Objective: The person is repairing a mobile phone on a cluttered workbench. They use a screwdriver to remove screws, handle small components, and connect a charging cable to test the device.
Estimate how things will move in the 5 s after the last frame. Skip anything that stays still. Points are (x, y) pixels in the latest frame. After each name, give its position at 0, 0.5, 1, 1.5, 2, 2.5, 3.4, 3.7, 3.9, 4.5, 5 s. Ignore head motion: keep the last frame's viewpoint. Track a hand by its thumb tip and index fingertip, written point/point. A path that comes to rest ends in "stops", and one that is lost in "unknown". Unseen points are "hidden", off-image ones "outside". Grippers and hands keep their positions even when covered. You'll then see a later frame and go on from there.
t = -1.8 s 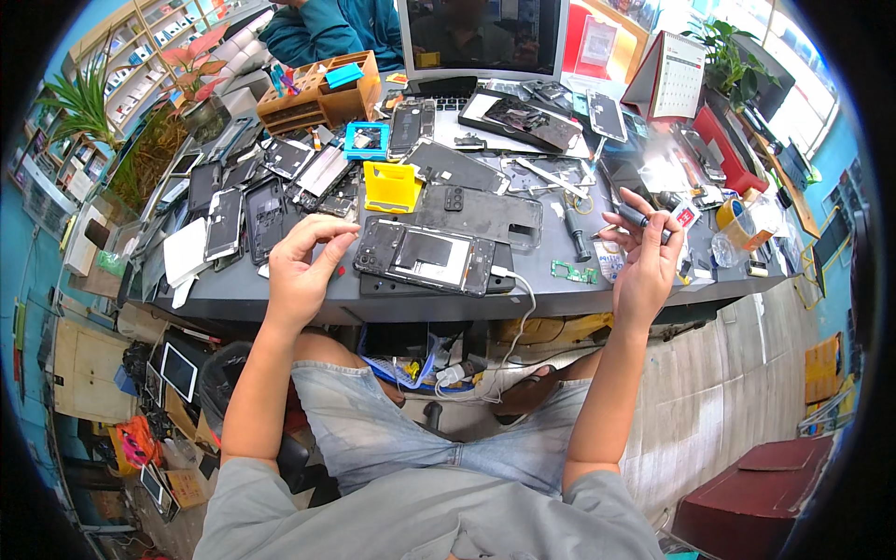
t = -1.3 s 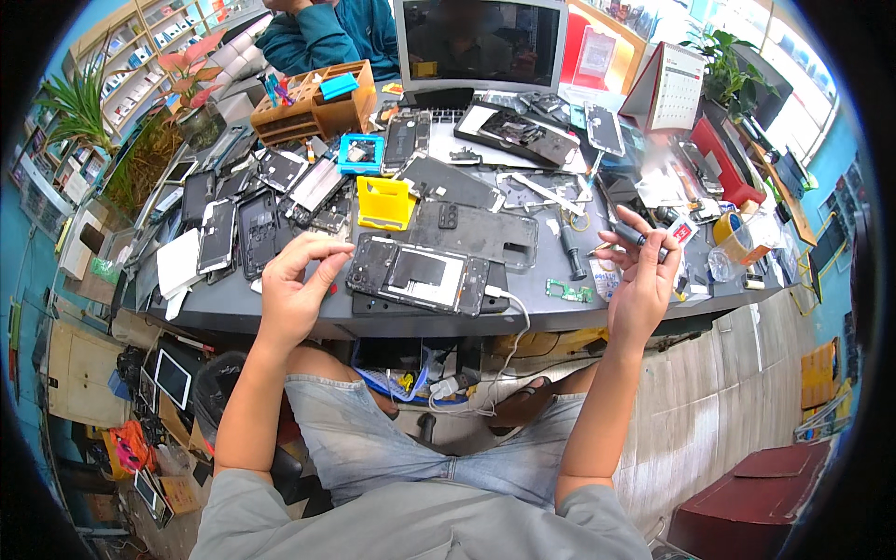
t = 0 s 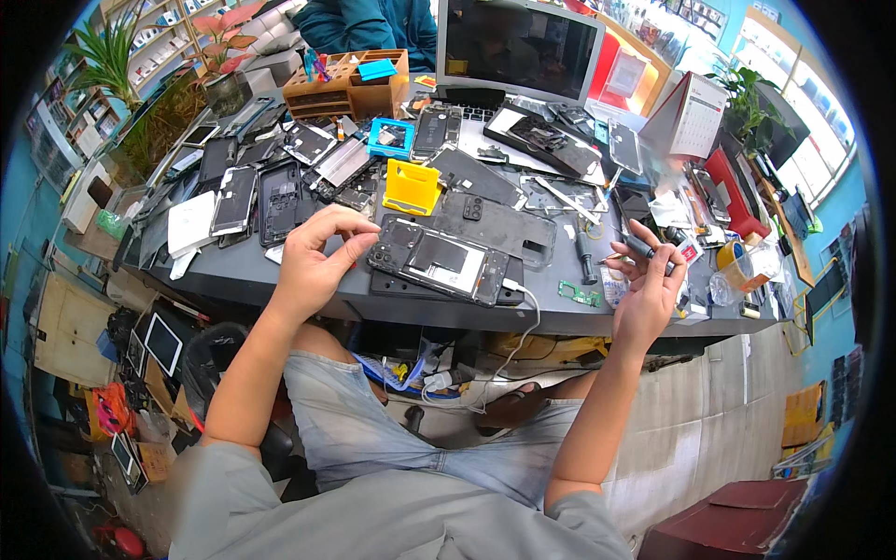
right hand: (666, 248)/(655, 244) (666, 247)/(655, 242) (548, 425)/(529, 389) (679, 247)/(665, 242) (674, 242)/(660, 240) (673, 241)/(660, 241) (684, 242)/(671, 237) (680, 239)/(667, 231) (674, 238)/(663, 229) (547, 364)/(500, 317) (658, 291)/(613, 225)

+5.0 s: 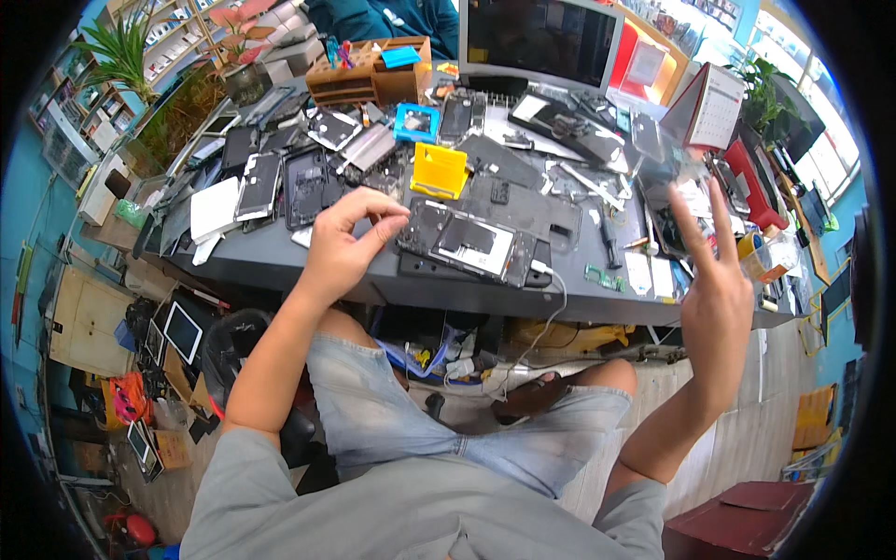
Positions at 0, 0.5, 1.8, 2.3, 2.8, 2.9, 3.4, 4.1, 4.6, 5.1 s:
gray precision screwdriver: hidden hidden (652, 283) (652, 284) (679, 348) (687, 392) (688, 421) (642, 269) (640, 277) (639, 277)
right hand: (678, 277)/(635, 211) (669, 238)/(660, 201) (667, 231)/(652, 223) (666, 231)/(654, 215) (694, 338)/(716, 286) (700, 372)/(668, 366) (694, 403)/(714, 352) (670, 221)/(657, 204) (660, 222)/(645, 213) (657, 222)/(641, 208)

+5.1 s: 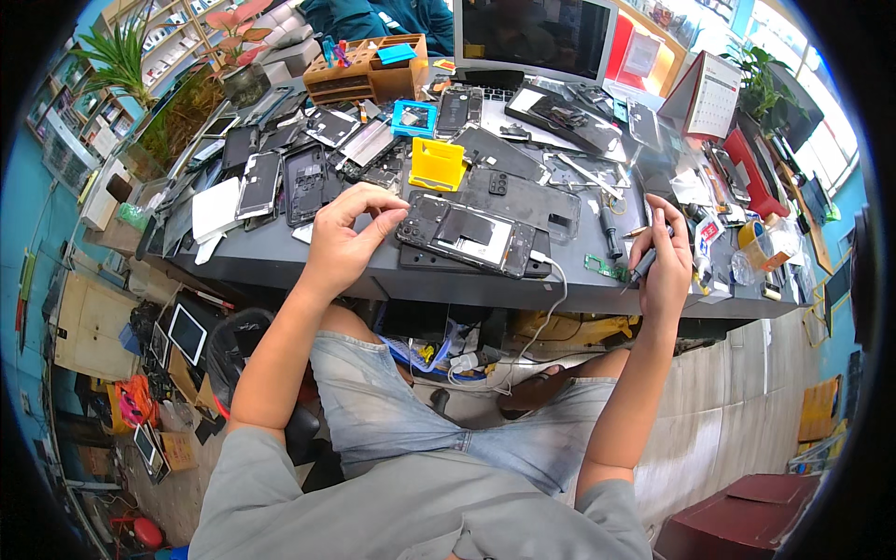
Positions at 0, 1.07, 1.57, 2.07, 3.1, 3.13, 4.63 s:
gray precision screwdriver: (644, 266) (646, 262) (648, 252) (639, 256) (654, 256) (653, 256) (841, 293)
left hand: (401, 215)/(402, 206) (395, 202)/(397, 194) (399, 198)/(401, 192) (408, 218)/(404, 209) (416, 231)/(414, 221) stops
right hand: (660, 210)/(645, 197) (663, 211)/(649, 199) (666, 201)/(652, 190) (659, 204)/(644, 193) (670, 210)/(658, 202) (669, 209)/(658, 201) (829, 251)/(828, 215)

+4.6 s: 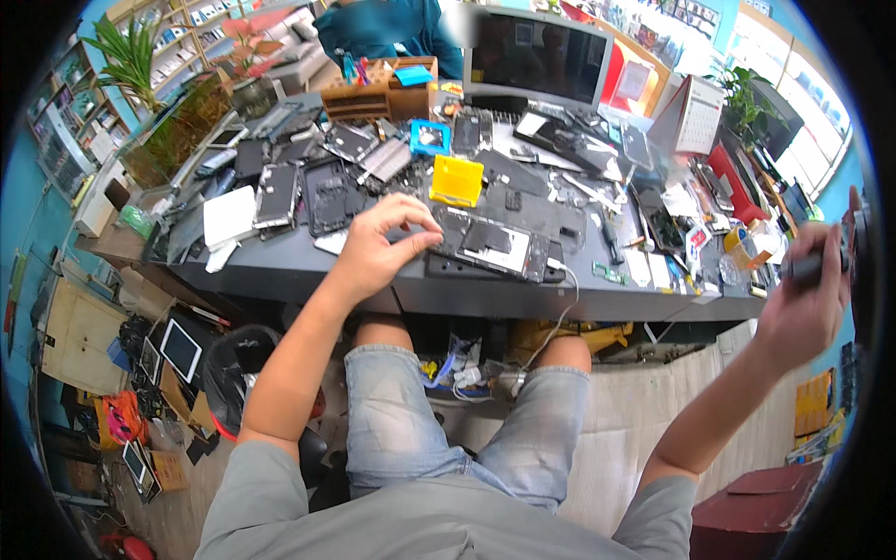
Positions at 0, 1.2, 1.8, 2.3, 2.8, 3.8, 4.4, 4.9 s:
gray precision screwdriver: (815, 266) (483, 226) (478, 228) (470, 192) (453, 186) (433, 175) (472, 209) (492, 210)
right hand: (801, 234)/(797, 205) (459, 233)/(491, 176) (464, 235)/(462, 217) (447, 242)/(449, 231) (438, 241)/(442, 234) (425, 240)/(428, 219) (471, 221)/(478, 211) (497, 204)/(507, 178)

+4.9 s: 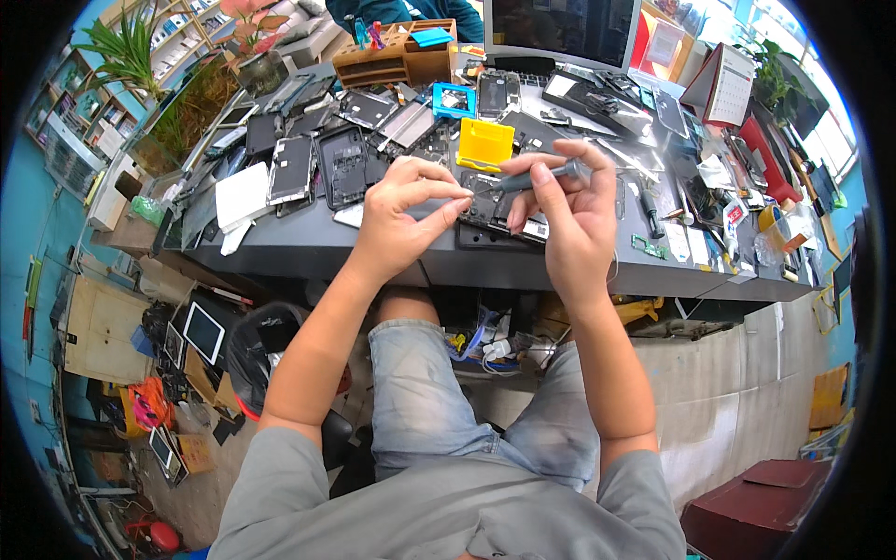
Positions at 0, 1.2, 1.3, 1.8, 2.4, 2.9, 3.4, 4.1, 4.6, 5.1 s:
gray precision screwdriver: (535, 178) (517, 179) (510, 178) (499, 173) (492, 177) (485, 176) (476, 179) (475, 177) hidden hidden
left hand: (463, 207)/(464, 194) (460, 214)/(465, 195) (460, 217)/(466, 200) (461, 222)/(464, 206) (444, 220)/(467, 210) (446, 227)/(464, 210) (442, 226)/(458, 208) (443, 222)/(463, 211) (440, 221)/(460, 212) (435, 211)/(448, 204)
right hand: (540, 172)/(551, 143) (493, 180)/(511, 150) (488, 182)/(503, 150) (482, 178)/(492, 151) (476, 184)/(485, 157) (477, 187)/(483, 161) (467, 192)/(468, 168) (467, 194)/(477, 168) (458, 199)/(476, 166) (451, 195)/(473, 161)

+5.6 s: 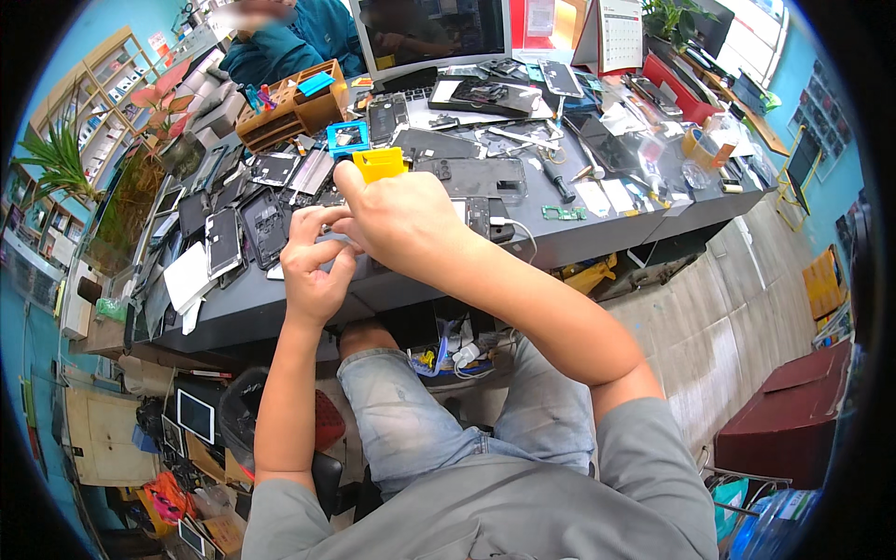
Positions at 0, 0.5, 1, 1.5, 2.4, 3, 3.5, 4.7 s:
left hand: (349, 254)/(357, 244) (356, 251)/(354, 242) (359, 250)/(356, 243) (361, 249)/(361, 241) (369, 251)/(360, 242) (370, 242)/(360, 236) (355, 245)/(349, 236) (350, 250)/(348, 242)
right hand: (359, 231)/(359, 193) (351, 234)/(352, 200) (360, 226)/(359, 190) (352, 224)/(360, 193) (540, 187)/(539, 178) (544, 177)/(552, 154) (531, 293)/(539, 281) (521, 291)/(530, 276)

